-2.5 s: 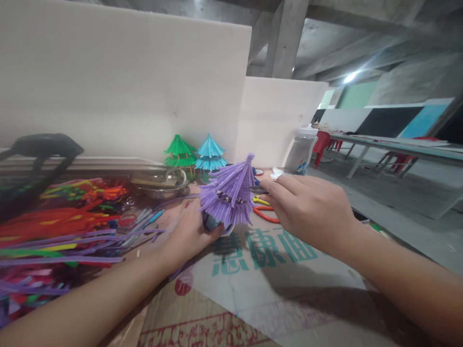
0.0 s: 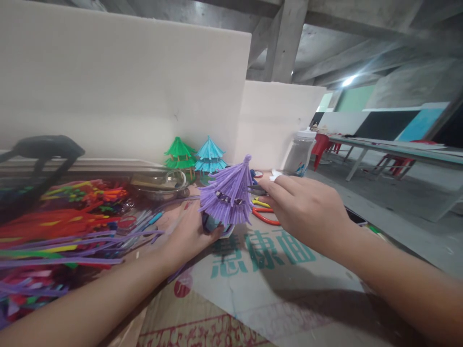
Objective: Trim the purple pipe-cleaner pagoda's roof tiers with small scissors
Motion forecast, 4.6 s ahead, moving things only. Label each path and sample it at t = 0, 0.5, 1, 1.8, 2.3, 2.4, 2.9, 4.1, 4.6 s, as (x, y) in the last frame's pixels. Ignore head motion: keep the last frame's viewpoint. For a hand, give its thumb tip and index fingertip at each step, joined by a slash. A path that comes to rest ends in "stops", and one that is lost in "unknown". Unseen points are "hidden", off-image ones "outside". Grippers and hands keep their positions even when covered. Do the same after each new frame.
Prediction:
small metal scissors: (260, 191) (260, 191) (261, 191) (264, 226) (249, 253) (247, 254) (245, 253) (270, 199) (271, 198)
right hand: (267, 194)/(262, 185) (264, 195)/(263, 188) (265, 195)/(263, 188) (265, 230)/(258, 220) (252, 257)/(251, 249) (249, 260)/(249, 252) (248, 259)/(247, 251) (278, 206)/(275, 193) (277, 204)/(275, 193)

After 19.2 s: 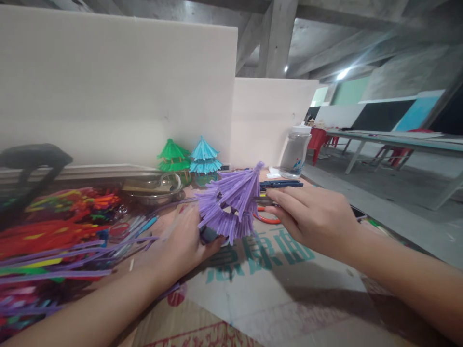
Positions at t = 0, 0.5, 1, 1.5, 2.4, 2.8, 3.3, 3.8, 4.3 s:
purple pipe-cleaner pagoda: (230, 205) (230, 204) (218, 198) (218, 199) (220, 204) (218, 197) (221, 195) (214, 196) (221, 189)
small metal scissors: (265, 201) (266, 200) (243, 255) (235, 262) (239, 262) (240, 259) (256, 163) (245, 169) (249, 169)
right hand: (273, 207)/(269, 198) (274, 207)/(268, 199) (252, 261)/(249, 248) (240, 268)/(240, 259) (244, 271)/(241, 262) (245, 267)/(242, 252) (259, 167)/(247, 155) (251, 172)/(242, 165) (260, 176)/(247, 160)

